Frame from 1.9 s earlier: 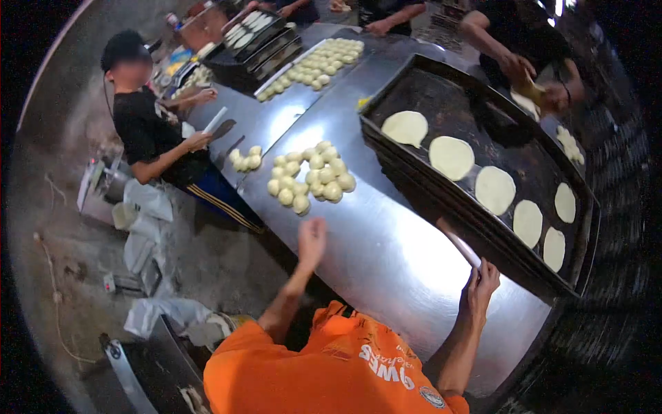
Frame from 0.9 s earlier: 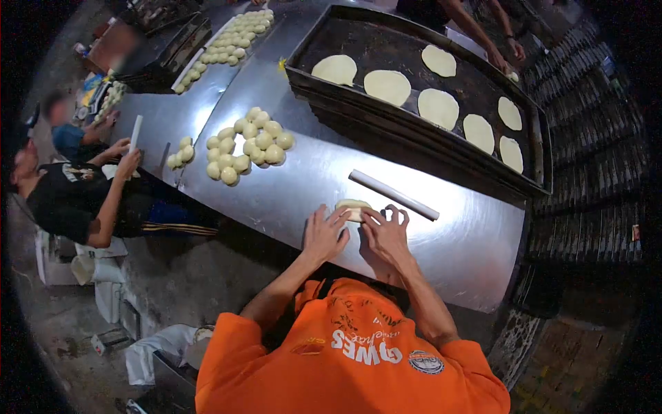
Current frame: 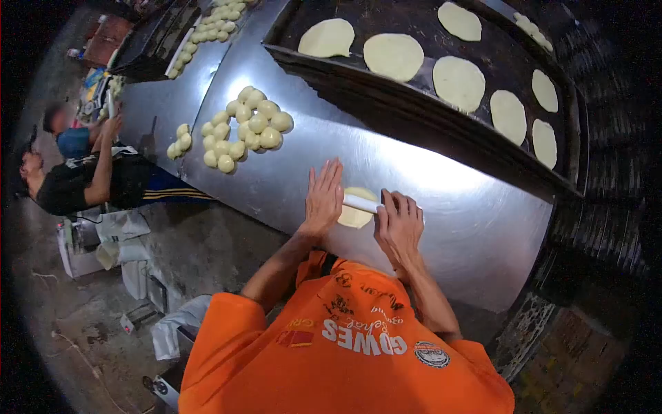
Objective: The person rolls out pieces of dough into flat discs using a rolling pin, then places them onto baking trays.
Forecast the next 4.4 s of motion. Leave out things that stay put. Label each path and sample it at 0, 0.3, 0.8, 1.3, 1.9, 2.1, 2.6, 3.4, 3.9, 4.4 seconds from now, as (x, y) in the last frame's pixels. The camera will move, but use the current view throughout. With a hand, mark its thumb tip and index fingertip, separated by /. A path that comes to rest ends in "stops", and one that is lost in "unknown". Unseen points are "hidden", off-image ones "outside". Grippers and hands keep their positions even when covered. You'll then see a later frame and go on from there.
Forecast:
white rolling pin: (372, 207) (372, 161) (373, 165) (395, 193) (441, 165) (441, 165) (441, 165) (418, 163) (403, 180) (410, 191)
pale dough piece: (356, 208) (357, 190) (356, 191) (356, 194) (351, 201) (330, 136) outside stops
pale dough piece: (211, 158) (211, 158) (211, 158) (211, 158) (211, 158) (211, 158) (211, 158) (211, 158) (328, 182) (349, 200)
left hand: (340, 187)/(339, 165) (347, 124)/(334, 105) (349, 125)/(335, 107) (340, 192)/(334, 170) (330, 181)/(339, 180) (301, 106)/(310, 103) outside (207, 168)/(202, 167) (330, 192)/(315, 173) (343, 221)/(341, 202)
right hand: (383, 207)/(388, 191) (393, 138)/(397, 139) (386, 180)/(390, 169) (418, 219)/(423, 205) (360, 185)/(359, 186) (353, 105)/(351, 115) outside (430, 180)/(437, 166) (417, 193)/(421, 180) (364, 217)/(363, 203)

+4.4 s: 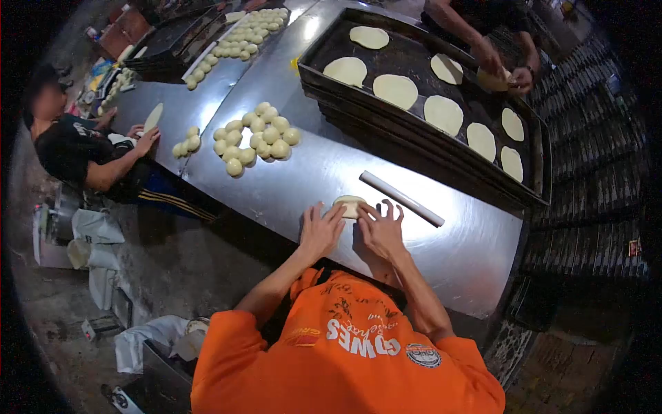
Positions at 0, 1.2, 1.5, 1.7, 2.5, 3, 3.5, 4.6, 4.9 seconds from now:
white rolling pin: (402, 199) (361, 166) (358, 180) (357, 239) (442, 187) (442, 187) (442, 187) (408, 195) (417, 200)
pale dough piece: (350, 206) (349, 199) (349, 199) (350, 200) (351, 214) (393, 59) (406, 47) hidden hidden
pale dough piece: (234, 167) (234, 167) (234, 167) (234, 167) (234, 167) hidden hidden (374, 192) (363, 210)
left hand: (342, 225)/(341, 209) (338, 131)/(324, 115) (338, 143)/(324, 129) (334, 222)/(326, 202) (344, 202)/(346, 204) (364, 32)/(377, 45) (405, 29)/(386, 19) (364, 191)/(357, 178) (353, 213)/(358, 199)
right hand: (362, 221)/(361, 210) (375, 152)/(378, 151) (375, 182)/(377, 175) (373, 245)/(374, 234) (363, 190)/(361, 179) (438, 52)/(425, 57) (433, 37)/(434, 40) (419, 207)/(423, 196) (397, 220)/(396, 201)

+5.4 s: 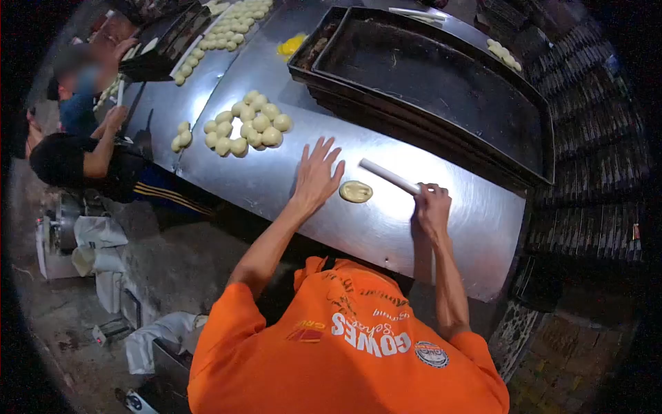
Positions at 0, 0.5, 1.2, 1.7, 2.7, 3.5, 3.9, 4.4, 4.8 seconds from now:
white rolling pin: (396, 180) (362, 206) (366, 144) (394, 191) (428, 140) (435, 156) (422, 173) (405, 183) (399, 187)
pale dough piece: (356, 191) (352, 198) (355, 184) (354, 185) (358, 67) (356, 72) stops
pale dough piece: (271, 137) (271, 137) (271, 137) (271, 137) (271, 137) (271, 137) (271, 136) (361, 191) (361, 192)
left hand: (341, 165)/(337, 151) (333, 201)/(334, 182) (347, 114)/(329, 98) (338, 183)/(329, 163) (344, 46)/(347, 60) (287, 153)/(286, 153) (277, 141)/(267, 137) (354, 197)/(350, 177) (343, 188)/(340, 175)
right hand: (418, 198)/(419, 184) (378, 216)/(378, 202) (384, 155)/(388, 145) (420, 209)/(422, 198) (393, 49)/(381, 63) (441, 167)/(447, 152) (432, 189)/(439, 176) (411, 195)/(416, 180) (403, 202)/(406, 189)

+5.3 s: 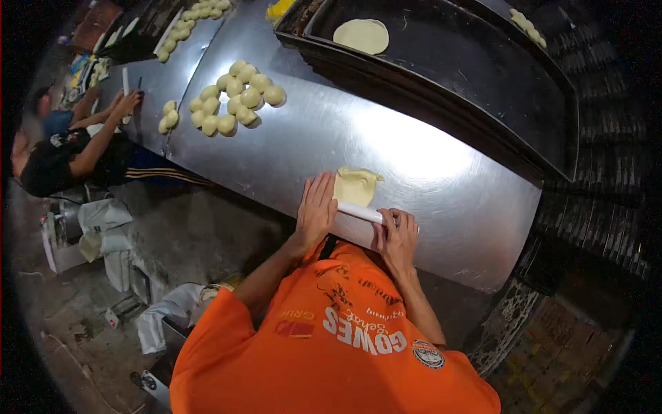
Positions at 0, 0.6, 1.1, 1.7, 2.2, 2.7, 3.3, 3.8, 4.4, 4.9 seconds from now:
white rolling pin: (364, 213) (378, 135) (360, 207) (448, 151) (448, 151) (448, 151) (448, 151) (446, 153) (424, 157) (424, 172)
pale dough piece: (355, 189) (360, 170) (358, 172) (360, 173) (374, 162) (430, 56) (423, 56) stops
pale dough piece: (246, 116) (246, 116) (246, 116) (246, 116) (246, 116) (246, 116) (246, 116) (246, 116) (353, 139) (366, 182)
left hand: (335, 198)/(333, 177) (350, 86)/(340, 76) (334, 180)/(331, 158) (362, 152)/(348, 138) (354, 129)/(362, 126) (425, 37)/(421, 37) (406, 37)/(390, 19) (322, 74)/(322, 66) (348, 141)/(345, 134) (351, 191)/(348, 179)
right hand: (380, 224)/(383, 212) (404, 107)/(409, 116) (380, 218)/(383, 205) (399, 162)/(400, 140) (400, 143)/(394, 148) (450, 39)/(446, 46) (464, 54)/(461, 32) (452, 169)/(458, 152) (433, 174)/(438, 160) (389, 201)/(389, 187)

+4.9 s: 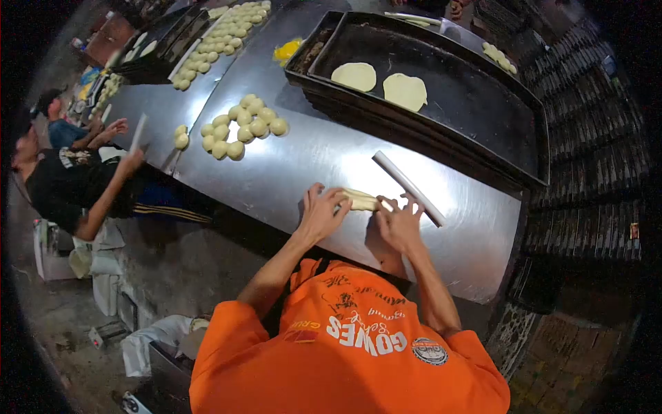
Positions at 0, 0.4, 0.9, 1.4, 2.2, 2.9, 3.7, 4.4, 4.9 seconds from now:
white rolling pin: (409, 188) (369, 204) (361, 190) (364, 153) (426, 169) (420, 167) (420, 167) (398, 180) (400, 189)
pale dough piece: (359, 201) (358, 202) (353, 205) (354, 194) (357, 193) (402, 145) (451, 113) stops
pale dough piece: (235, 150) (235, 150) (235, 150) (235, 150) (235, 150) (235, 150) (235, 150) (278, 135) (353, 203)
left hand: (346, 208)/(342, 198) (344, 187)/(341, 171) (341, 170)/(331, 151) (344, 120)/(328, 106) (351, 186)/(341, 172) (397, 122)/(398, 125) (404, 112)/(403, 106) (279, 136)/(272, 135) (349, 226)/(348, 210)
right hand: (379, 216)/(379, 204) (384, 211)/(381, 198) (378, 176)/(377, 163) (381, 159)/(382, 152) (408, 181)/(406, 164) (428, 132)/(423, 137) (467, 139)/(466, 129) (414, 196)/(421, 186) (364, 222)/(363, 210)

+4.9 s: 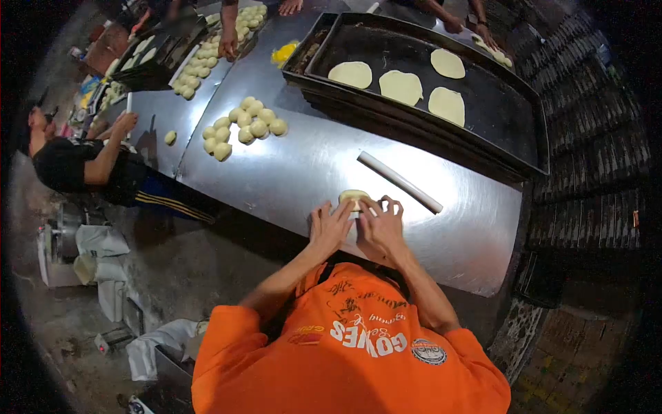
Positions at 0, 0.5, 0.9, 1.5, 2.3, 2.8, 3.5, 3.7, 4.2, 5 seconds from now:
white rolling pin: (399, 182) (367, 208) (360, 209) (362, 159) (411, 154) (410, 154) (410, 154) (410, 154) (385, 157) (396, 178)
pale dough piece: (354, 199) (356, 203) (353, 210) (353, 192) (354, 193) (373, 188) (489, 128) (485, 124) stops
pale dough piece: (278, 126) (278, 126) (278, 126) (278, 126) (278, 126) (278, 126) (278, 126) (278, 126) (278, 131) (336, 191)
left hand: (350, 221)/(349, 205) (340, 191)/(334, 175) (335, 198)/(328, 179) (338, 121)/(326, 108) (352, 184)/(341, 172) (366, 165)/(372, 172) (494, 101)/(482, 113) (466, 111)/(463, 98) (276, 134)/(270, 137) (334, 206)/(332, 190)
right hand: (365, 216)/(364, 205) (380, 216)/(378, 202) (377, 207)/(377, 195) (378, 165)/(378, 156) (429, 170)/(430, 154) (399, 167)/(393, 171) (511, 110)/(498, 115) (509, 109)/(510, 104) (410, 171)/(411, 159) (353, 201)/(351, 189)

